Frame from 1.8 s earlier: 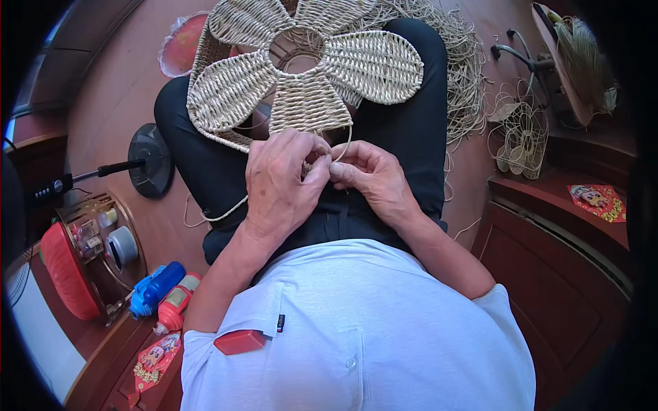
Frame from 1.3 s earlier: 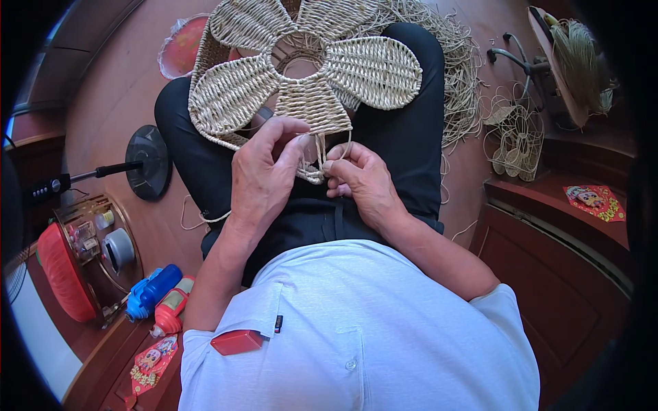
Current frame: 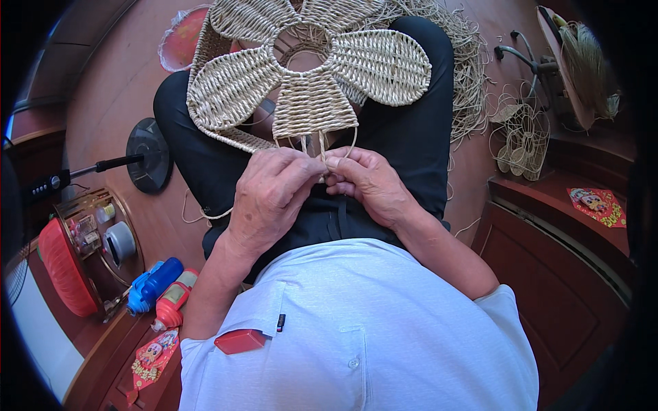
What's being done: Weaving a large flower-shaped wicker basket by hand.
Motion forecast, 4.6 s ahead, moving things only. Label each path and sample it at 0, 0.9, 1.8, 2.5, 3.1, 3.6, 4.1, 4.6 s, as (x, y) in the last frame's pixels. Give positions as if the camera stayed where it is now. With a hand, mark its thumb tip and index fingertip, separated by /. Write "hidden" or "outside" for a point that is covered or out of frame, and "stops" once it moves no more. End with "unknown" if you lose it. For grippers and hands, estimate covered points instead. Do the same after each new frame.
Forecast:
flower-shaped wicker basket: (303, 71) (306, 71) (306, 73) (306, 77) (301, 61) (303, 55) (304, 56) (288, 50)
long twisted straw cord: (220, 215) (225, 212) (283, 174) (271, 187) (307, 170) (304, 169) (310, 166) (296, 163)
left hand: (311, 182)/(319, 165) (303, 181)/(298, 177) (277, 180)/(272, 173) (277, 180)/(273, 173) (296, 172)/(295, 162) (300, 168)/(302, 159) (301, 173)/(306, 163) (280, 164)/(290, 156)
right hand: (331, 156)/(320, 161) (332, 170)/(334, 162) (319, 177)/(325, 173) (315, 178)/(322, 172) (314, 181)/(326, 179) (311, 177)/(321, 173) (313, 179)/(324, 173) (303, 170)/(315, 165)

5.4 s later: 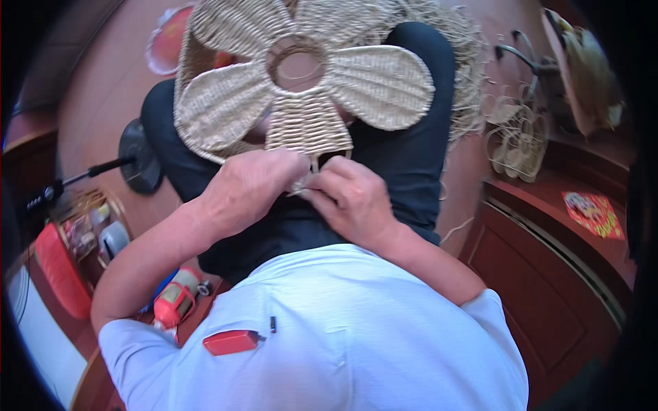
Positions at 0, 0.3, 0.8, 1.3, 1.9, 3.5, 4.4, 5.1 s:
long twisted straw cord: (298, 188) (293, 195) (253, 218) (213, 237) (213, 237) (275, 201) (171, 230) (264, 172)
left hand: (288, 184)/(291, 171) (283, 191)/(283, 178) (269, 142)/(275, 130) (287, 212)/(288, 201) (290, 206)/(294, 182) (238, 192)/(249, 207) (266, 189)/(269, 192) (288, 186)/(286, 180)
right hand: (308, 195)/(318, 190) (308, 196)/(315, 190) (308, 194)/(317, 192) (306, 193)/(315, 191) (310, 190)/(320, 188) (301, 199)/(296, 184) (289, 195)/(294, 183) (322, 166)/(331, 159)

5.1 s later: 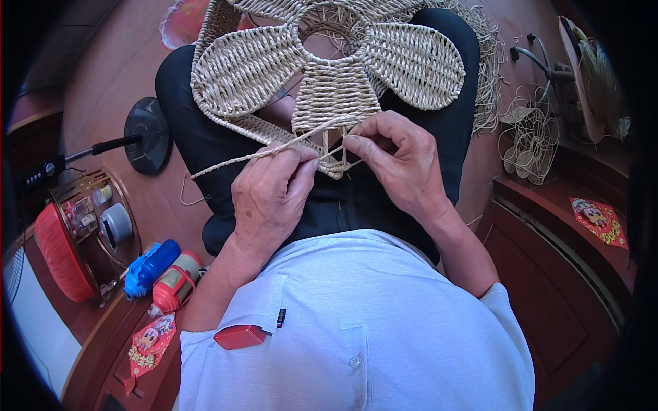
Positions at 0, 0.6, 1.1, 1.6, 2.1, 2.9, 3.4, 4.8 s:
flower-shaped wicker basket: (331, 62) (329, 62) (330, 63) (324, 53) (323, 53) (324, 43) (324, 44) (323, 53)
long twisted straw cord: (286, 145) (262, 151) (261, 166) (343, 134) (398, 103) (369, 126) (417, 147) (500, 164)
left hand: (310, 161)/(309, 155) (316, 164)/(313, 156) (314, 165)/(318, 163) (311, 159)/(315, 156) (333, 170)/(343, 152) (344, 172)/(343, 163) (350, 173)/(355, 166) (350, 176)/(355, 166)
right hand: (349, 143)/(358, 136) (343, 155)/(340, 132) (338, 155)/(326, 100) (385, 143)/(386, 128) (434, 113)/(438, 106) (364, 159)/(361, 140) (456, 164)/(460, 144) (590, 214)/(591, 214)

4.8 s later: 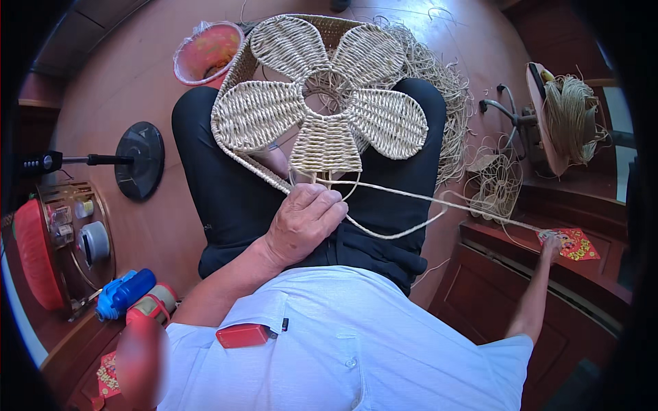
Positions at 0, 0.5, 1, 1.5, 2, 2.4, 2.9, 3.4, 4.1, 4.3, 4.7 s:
flower-shaped wicker basket: (325, 107) (333, 111) (327, 112) (326, 112) (336, 115) (331, 115) (331, 114) (331, 115) (330, 116) (336, 115) (330, 114)
long twisted straw cord: (442, 202) (345, 184) (384, 197) (376, 185) (407, 214) (407, 194) (402, 193) (400, 187) (421, 192) (421, 197) (395, 187)
left hand: (338, 216)/(344, 207) (334, 211)/(344, 203) (334, 204)/(332, 197) (332, 210)/(338, 199) (355, 207)/(355, 203) (344, 198)/(339, 197) (341, 195)/(335, 193) (341, 195)/(336, 194) (339, 194)/(334, 194) (343, 190)/(336, 189) (340, 186)/(332, 183)
right hand: (532, 228)/(533, 227) (367, 195)/(362, 175) (449, 216)/(443, 208) (343, 196)/(330, 184) (494, 227)/(492, 220) (445, 215)/(446, 209) (421, 196)/(420, 189) (362, 202)/(366, 176) (487, 191)/(490, 188) (508, 211)/(516, 202) (351, 219)/(347, 198)

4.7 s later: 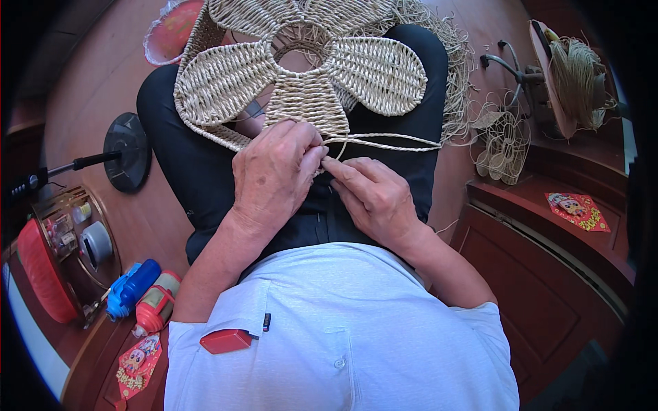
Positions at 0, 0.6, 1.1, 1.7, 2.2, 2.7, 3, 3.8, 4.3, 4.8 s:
long twisted straw cord: (389, 147) (387, 144) (384, 146) (241, 128) (259, 96) (275, 130) (280, 158) (255, 180) (200, 183) (226, 206)
left hand: (322, 149)/(311, 146) (300, 166)/(320, 118) (300, 162)/(312, 105) (205, 131)/(209, 119) (251, 133)/(242, 131) (265, 156)/(258, 154) (275, 174)/(259, 181) (205, 177)/(240, 161) (113, 197)/(135, 189) (141, 172)/(133, 157)
right hand: (340, 186)/(330, 162) (322, 180)/(322, 165) (321, 177)/(307, 170) (308, 186)/(290, 162) (300, 190)/(287, 163) (300, 188)/(294, 160) (299, 186)/(295, 166) (285, 194)/(275, 173) (274, 194)/(278, 182) (279, 195)/(288, 189)

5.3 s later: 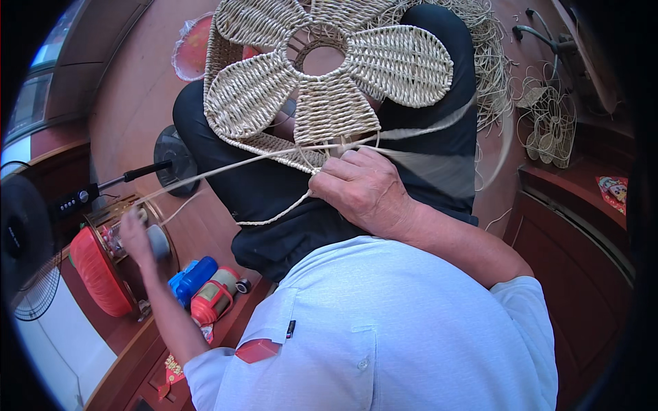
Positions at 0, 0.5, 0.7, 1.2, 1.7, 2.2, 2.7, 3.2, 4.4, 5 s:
long twisted straw cord: (221, 170) (283, 162) (256, 162) (297, 188) (286, 172) (272, 163) (296, 151) (367, 125) (470, 140) (383, 141)
left hand: (135, 214)/(136, 211) (263, 176)/(257, 164) (206, 186)/(207, 186) (257, 220)/(258, 206) (313, 192)/(320, 159) (324, 189)/(324, 163) (327, 186)/(323, 160) (351, 180)/(355, 156) (371, 168)/(374, 164) (373, 166)/(369, 163)
right hand: (322, 196)/(325, 190) (318, 196)/(325, 189) (319, 193)/(328, 188) (343, 161)/(353, 158) (330, 154)/(341, 149) (341, 164)/(342, 153) (354, 164)/(355, 168) (383, 131)/(382, 134) (565, 147)/(567, 146) (408, 139)/(400, 116)

